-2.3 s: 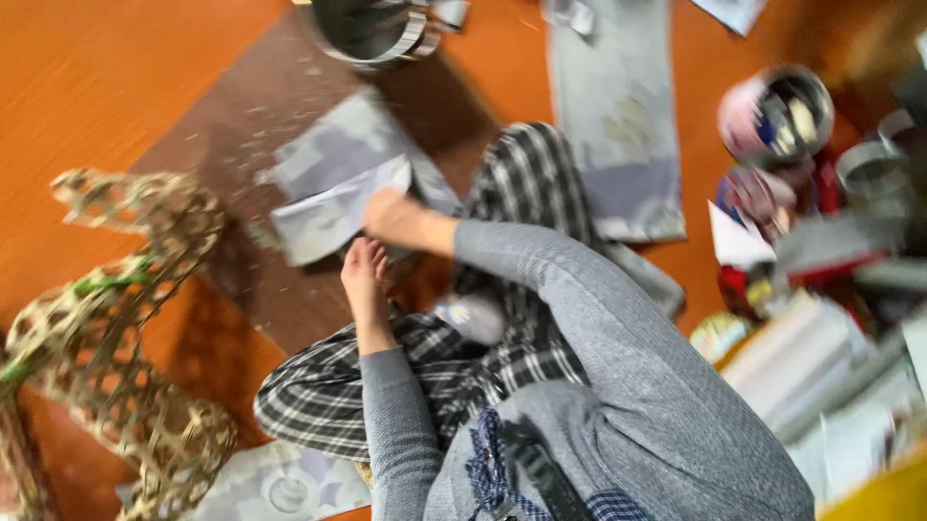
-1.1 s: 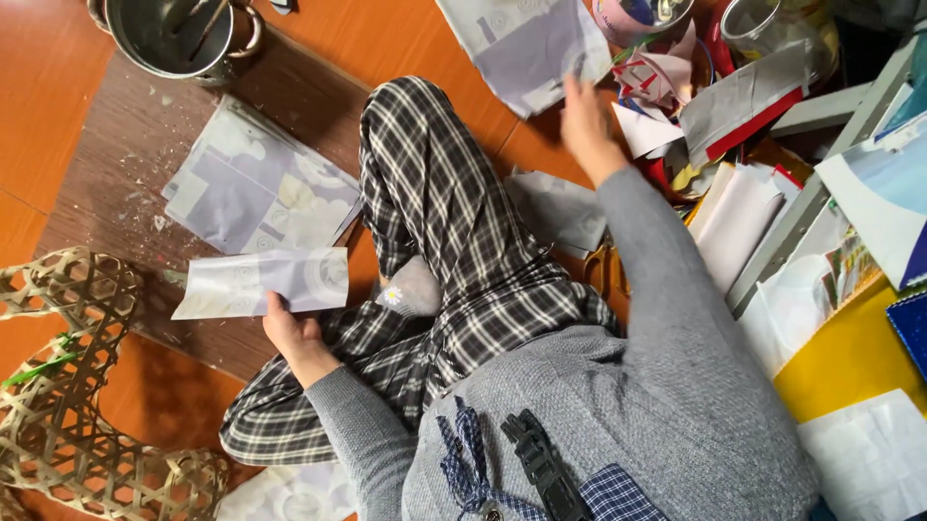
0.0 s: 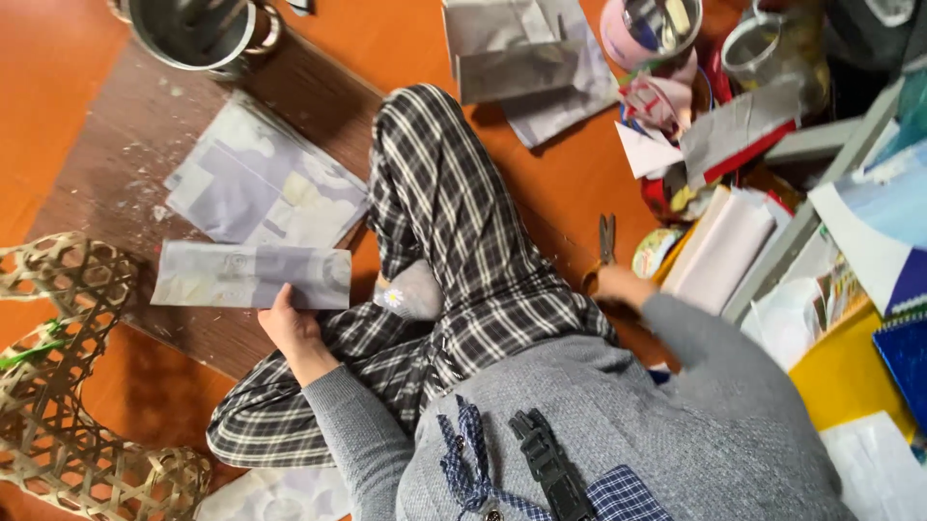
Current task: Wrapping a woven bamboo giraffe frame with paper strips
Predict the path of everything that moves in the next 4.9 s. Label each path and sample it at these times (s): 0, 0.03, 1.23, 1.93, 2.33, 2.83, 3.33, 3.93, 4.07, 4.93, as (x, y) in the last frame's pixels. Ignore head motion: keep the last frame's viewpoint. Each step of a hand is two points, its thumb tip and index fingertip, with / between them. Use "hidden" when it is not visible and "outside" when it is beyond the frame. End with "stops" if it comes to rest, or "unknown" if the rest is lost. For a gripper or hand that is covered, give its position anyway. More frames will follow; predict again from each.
notched patterned paper piece: (252, 275) (254, 273) (242, 359) (244, 345) (231, 337) (236, 336) (265, 321) (311, 240) (312, 233) (165, 326)
yellow-handled scissors: (604, 265) (606, 262) (358, 385) (349, 366) (341, 352) (328, 326) (291, 294) (338, 263) (347, 253) (332, 122)
left hand: (285, 273)/(263, 282) (285, 272)/(262, 280) (273, 403)/(262, 396) (275, 388)/(265, 384) (270, 384)/(252, 380) (273, 356)/(258, 357) (255, 341)/(264, 345) (315, 262)/(320, 277) (319, 255)/(321, 271) (184, 343)/(197, 346)
right hand: (592, 297)/(602, 281) (589, 298)/(602, 285) (396, 376)/(354, 338) (376, 350)/(355, 350) (369, 344)/(346, 342) (328, 343)/(310, 320) (323, 338)/(338, 337) (317, 276)/(336, 295) (317, 259)/(334, 273) (299, 161)/(279, 153)

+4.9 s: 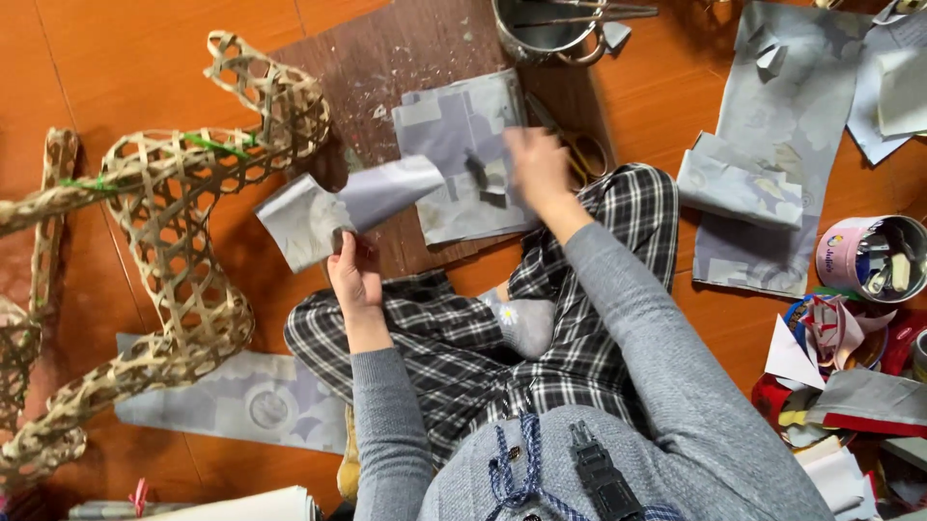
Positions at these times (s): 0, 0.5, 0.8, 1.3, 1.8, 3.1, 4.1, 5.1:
notched patterned paper piece: (345, 207) (377, 197) (383, 193) (394, 185) (395, 183) (392, 175) (407, 174) (432, 216)
rounded paper cutout scrap: (488, 177) (495, 173) (612, 76) (605, 37) stops
small folded paper scrap: (769, 58) (769, 58) (769, 58) (766, 58) hidden (737, 38) (636, 32) (636, 32)
left hand: (348, 230)/(352, 239) (377, 221)/(377, 226) (383, 215)/(382, 220) (392, 209)/(392, 213) (391, 207)/(391, 206) (388, 195)/(385, 194) (403, 212)/(405, 211) (387, 233)/(371, 218)
right hand: (521, 156)/(515, 141) (498, 169)/(498, 168) (609, 78)/(616, 56) (724, 53)/(742, 32) (703, 53)/(701, 53) (708, 60)/(720, 38) (494, 190)/(497, 176) (488, 231)/(489, 227)

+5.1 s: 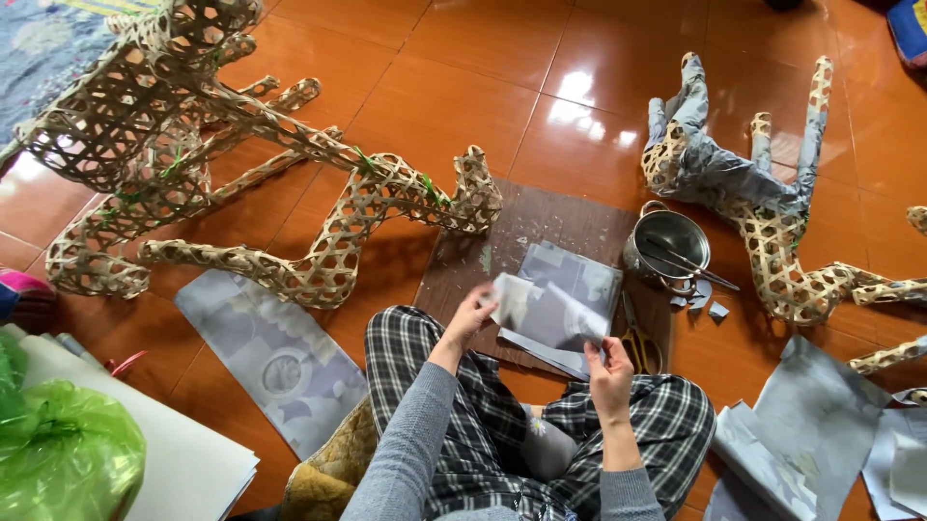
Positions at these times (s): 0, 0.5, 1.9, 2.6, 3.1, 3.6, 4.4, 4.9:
notched patterned paper piece: (547, 313) (561, 336) (663, 425) (670, 419) (672, 428) outside (531, 286) (537, 286)
narrow torn paper strip: hidden hidden hidden hidden (621, 446) (918, 462) hidden hidden
left hand: (504, 306)/(497, 291) (508, 323)/(510, 321) (602, 411)/(612, 389) (598, 409)/(617, 393) (620, 415)/(636, 400) outside (490, 292)/(492, 285) (499, 286)/(500, 282)
right hand: (586, 342)/(588, 340) (603, 348)/(609, 352) outside (602, 446)/(607, 415) (626, 459)/(622, 459) (920, 497)/(924, 506) (615, 323)/(617, 324) (694, 259)/(701, 261)

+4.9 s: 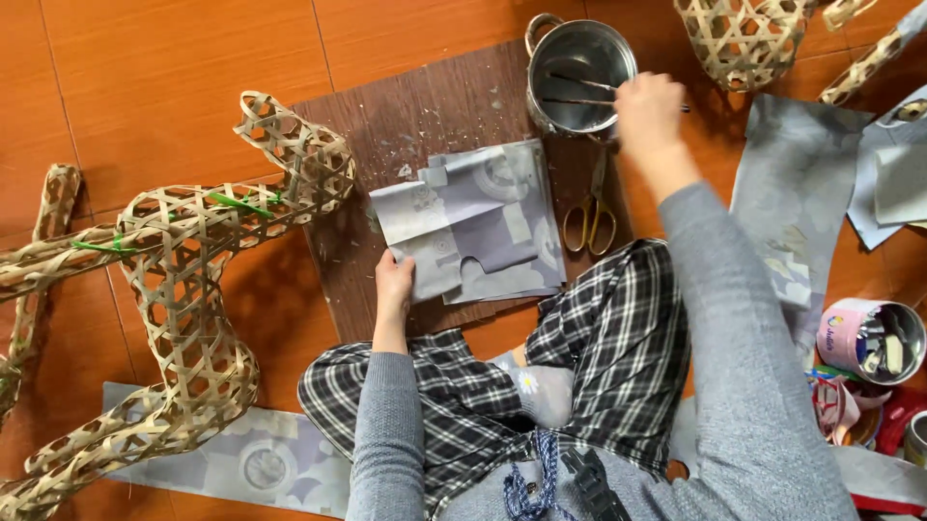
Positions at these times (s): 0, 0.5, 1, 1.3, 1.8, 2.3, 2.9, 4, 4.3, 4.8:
notched patterned paper piece: (452, 229) (447, 227) (436, 225) (436, 226) (432, 226) (435, 223) (439, 222) (446, 222) (447, 219) (447, 211)
pair of thin glue brushes: (608, 94) (612, 81) (586, 138) (546, 179) (490, 236) (523, 290) (492, 261) (575, 119) (567, 187) (407, 255)
left hand: (411, 260)/(410, 249) (399, 261)/(386, 246) (393, 265)/(365, 236) (465, 273)/(455, 242) (451, 269)/(450, 236) (446, 277)/(457, 242) (440, 272)/(438, 233) (412, 278)/(387, 262) (402, 272)/(399, 261) (422, 271)/(417, 261)
right hand: (619, 99)/(629, 98) (641, 101)/(639, 91) (614, 169)/(607, 167) (557, 255)/(554, 231) (528, 282)/(516, 254) (565, 343)/(547, 309) (528, 302)/(514, 277) (589, 136)/(583, 132) (588, 232)/(573, 224) (460, 285)/(431, 266)

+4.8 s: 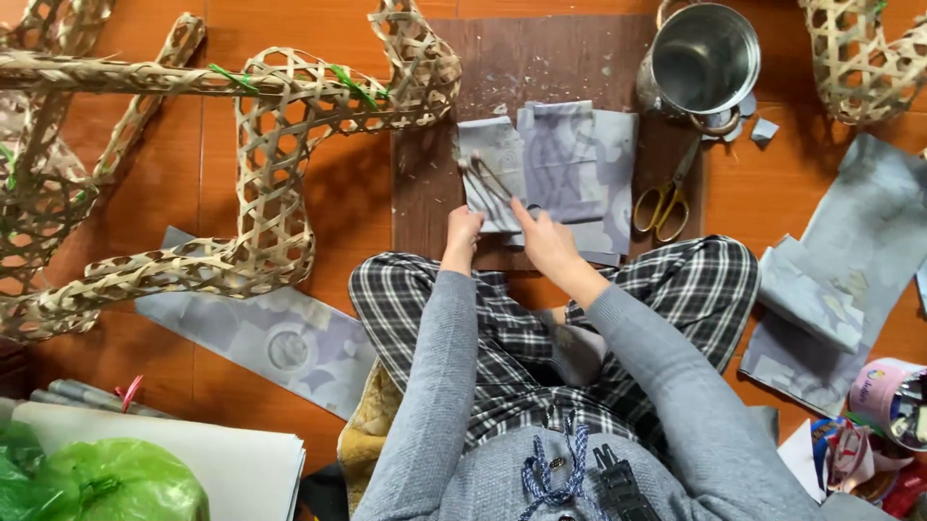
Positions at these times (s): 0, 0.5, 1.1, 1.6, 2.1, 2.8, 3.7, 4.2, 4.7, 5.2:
pair of thin glue brushes: (492, 184) (503, 241) (523, 192) (506, 223) (574, 169) (602, 212) (513, 171) (533, 197) (633, 139) (695, 114)
left hand: (487, 217)/(484, 207) (475, 206)/(472, 208) (471, 207)/(465, 210) (470, 204)/(468, 207) (474, 207)/(472, 208) (475, 211)/(472, 207) (469, 206)/(469, 207) (471, 208)/(466, 207) (472, 211)/(470, 209) (500, 194)/(497, 174)
right hand: (533, 227)/(513, 200) (537, 295)/(526, 266) (548, 243)/(542, 216) (532, 266)/(523, 242) (595, 225)/(592, 195) (623, 262)/(623, 258) (541, 229)/(524, 194) (562, 248)/(555, 219) (622, 181)/(625, 158) (588, 220)/(571, 233)

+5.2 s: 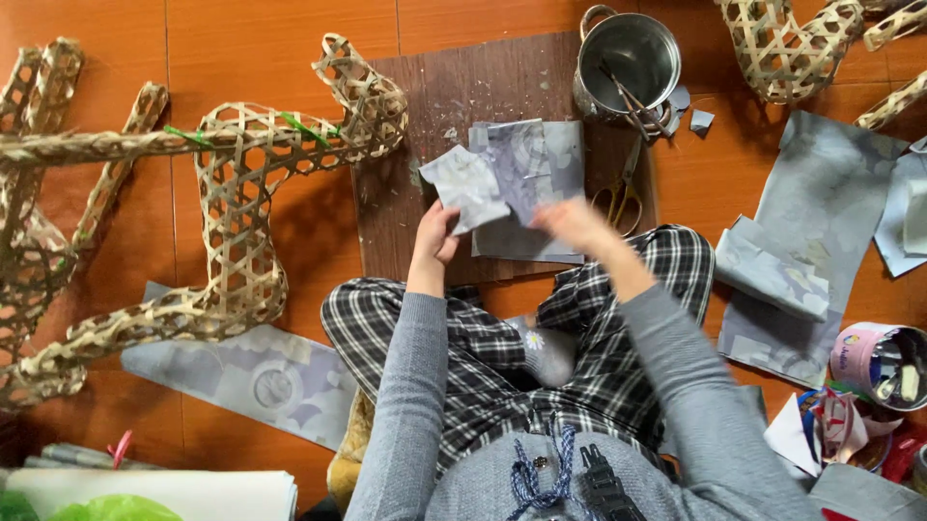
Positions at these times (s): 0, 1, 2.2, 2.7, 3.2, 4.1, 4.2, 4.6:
notched patterned paper piece: (490, 181) (502, 219) (588, 292) (679, 299) (690, 238) (490, 218) (475, 215) (465, 227)
woven bamboo giraffe frame: (239, 210) (231, 212) outside (267, 104) (452, 230) (401, 233) (398, 232) (395, 249)
left hand: (463, 207)/(459, 188) (254, 193)/(206, 189) outside (268, 164)/(284, 156) (411, 251)/(417, 252) (461, 272)/(454, 252) (428, 256)/(429, 254) (399, 225)/(393, 221)
right hand: (543, 219)/(530, 234) (555, 196)/(521, 186) (649, 284)/(623, 243) (795, 388)/(726, 339) (719, 280)/(737, 249) (466, 296)/(447, 251) (467, 304)/(454, 248) (469, 323)/(449, 247)

